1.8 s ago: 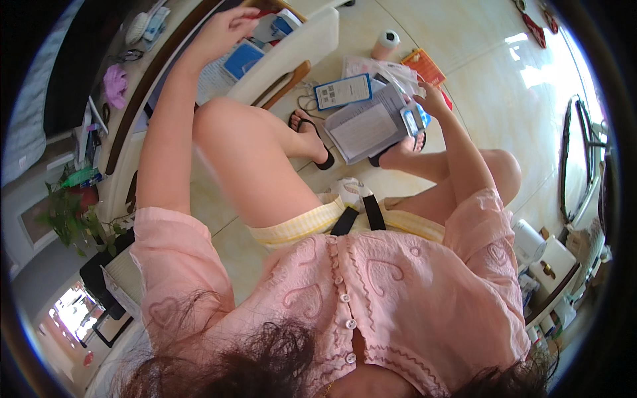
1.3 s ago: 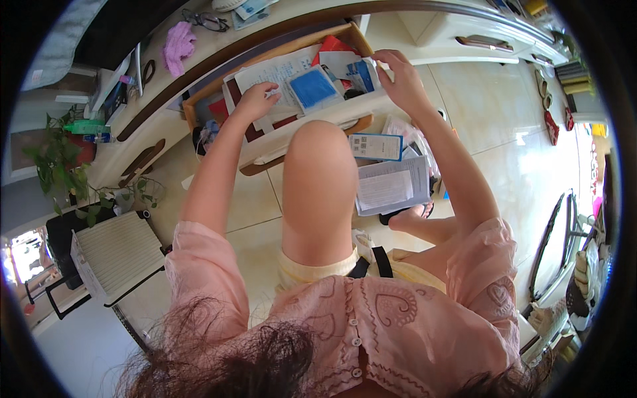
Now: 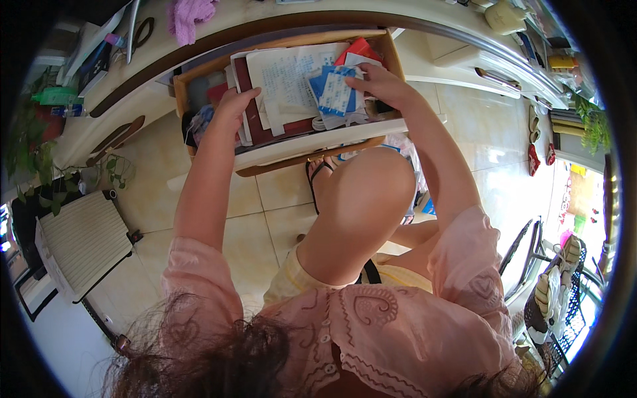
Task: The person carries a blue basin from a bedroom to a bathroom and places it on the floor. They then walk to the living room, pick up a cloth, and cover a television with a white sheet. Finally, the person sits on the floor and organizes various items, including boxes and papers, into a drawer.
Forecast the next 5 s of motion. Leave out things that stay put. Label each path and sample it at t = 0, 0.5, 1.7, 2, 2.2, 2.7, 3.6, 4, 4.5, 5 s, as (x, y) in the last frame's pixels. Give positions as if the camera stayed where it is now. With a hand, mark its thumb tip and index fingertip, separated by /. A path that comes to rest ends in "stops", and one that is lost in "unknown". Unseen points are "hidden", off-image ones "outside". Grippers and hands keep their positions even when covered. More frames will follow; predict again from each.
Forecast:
stack of papers with maroon folder: (287, 92) (287, 92) (277, 85) (277, 85) (277, 85) (277, 85) (284, 90) (281, 88) (279, 88) (358, 104)
blue and white medicine box: (328, 88) (323, 92) (310, 95) (308, 95) (306, 96) (308, 92) (300, 91) (308, 79) (312, 69) (394, 78)
strip of blue and white sachets: (337, 92) (319, 94) (291, 101) (283, 116) (282, 118) (281, 117) (283, 123) (272, 117) (266, 117) (349, 139)
left hand: (259, 89)/(257, 86) (258, 87)/(258, 84) (291, 102)/(287, 80) (271, 104)/(278, 95) (273, 99)/(280, 88) (250, 83)/(241, 72) (274, 106)/(274, 97) (260, 105)/(260, 94) (249, 107)/(250, 92) (332, 118)/(328, 92)
right hand: (346, 81)/(350, 71) (347, 76)/(351, 86) (324, 94)/(332, 85) (324, 86)/(335, 70) (320, 102)/(326, 89) (327, 95)/(334, 80) (323, 97)/(334, 88) (325, 95)/(337, 76) (332, 96)/(340, 62) (418, 123)/(425, 84)

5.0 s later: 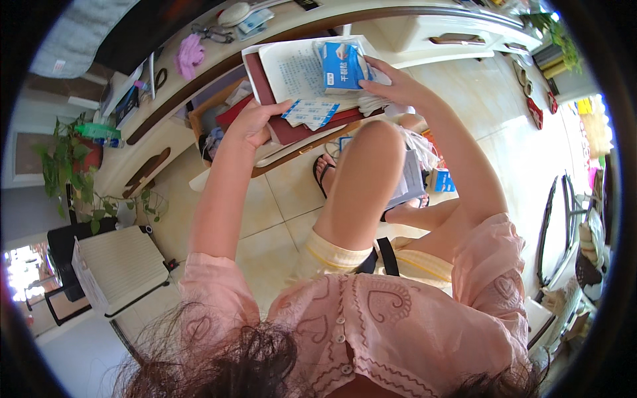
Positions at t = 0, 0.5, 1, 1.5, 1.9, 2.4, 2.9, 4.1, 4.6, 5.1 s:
stack of papers with maroon folder: (304, 85) (457, 112) (428, 162) (404, 167) (424, 172) (419, 162) stops
blue and white medicine box: (341, 66) (470, 108) (445, 165) (421, 167) (436, 144) hidden hidden hidden hidden hidden
strip of blue and white sachets: (311, 113) (443, 133) (420, 188) (398, 190) (412, 176) hidden hidden hidden hidden hidden
white printed sheet of paper: hidden (332, 83) (350, 59) (350, 59) (350, 59) (350, 59) (366, 55) (424, 171) (411, 185) (411, 185)
red packet with gold characters: (235, 113) (235, 113) (235, 113) (235, 113) (235, 113) (235, 113) (235, 113) (235, 113) (235, 113) (281, 107)
left hand: (292, 102)/(291, 89) (432, 113)/(432, 103) (416, 173)/(416, 165) (390, 176)/(384, 169) (407, 148)/(404, 141) (343, 99)/(335, 79) (367, 105)/(364, 90) (389, 138)/(389, 134) (320, 83)/(323, 79) (209, 143)/(211, 137)
right hand: (362, 86)/(365, 59) (483, 132)/(487, 113) (450, 182)/(456, 164) (422, 184)/(431, 174) (440, 171)/(445, 164) (385, 80)/(395, 74) (393, 68)/(396, 67) (435, 193)/(435, 193) (418, 102)/(416, 92) (327, 89)/(324, 85)

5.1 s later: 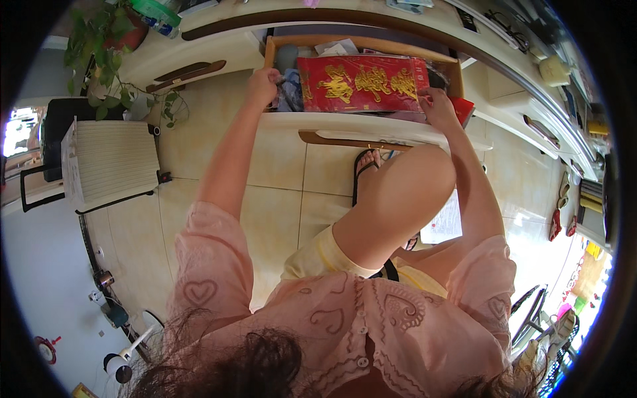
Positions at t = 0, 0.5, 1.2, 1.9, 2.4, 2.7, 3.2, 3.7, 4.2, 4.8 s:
red packet with gold characters: (362, 84) (364, 88) (379, 70) (465, 188) (430, 209) stops
blue keychain packet: (290, 92) (290, 92) (290, 92) (290, 92) (290, 92) (290, 92) (290, 92) (320, 93) stops
pink cartoon phone case: hidden hidden hidden hidden hidden hidden hidden hidden (360, 95) (372, 90)
left hand: (273, 78)/(278, 73) (314, 84)/(305, 85) (308, 68)/(310, 51) (441, 169)/(445, 155) (422, 187)/(423, 173) (381, 99)/(384, 90) (321, 84)/(323, 76) (310, 95)/(312, 85) (304, 90)/(305, 76) (302, 92)/(309, 71)
right hand: (421, 99)/(420, 93) (401, 103)/(402, 98) (460, 93)/(469, 85) (504, 223)/(506, 221) (484, 220)/(491, 217) (493, 165)/(497, 157) (405, 102)/(405, 96) (402, 100)/(404, 96) (371, 107)/(371, 98) (341, 102)/(340, 83)

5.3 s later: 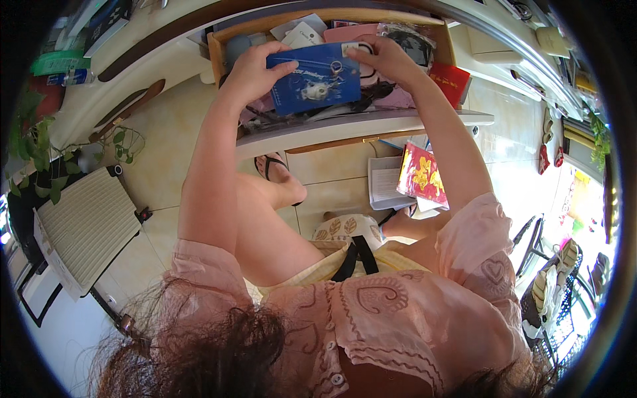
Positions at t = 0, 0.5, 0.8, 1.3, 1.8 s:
blue keychain packet: (315, 79) (312, 63) (312, 64) (301, 78) (302, 89)
pink cartoon phone case: (366, 66) (376, 59) (384, 57) (399, 55) (416, 40)
left hand: (294, 65)/(288, 52) (279, 48)/(272, 41) (278, 45)/(271, 40) (287, 54)/(279, 44) (292, 65)/(282, 51)
right hand: (350, 54)/(352, 50) (385, 45)/(385, 42) (407, 47)/(404, 46) (442, 61)/(435, 54) (458, 32)/(446, 24)

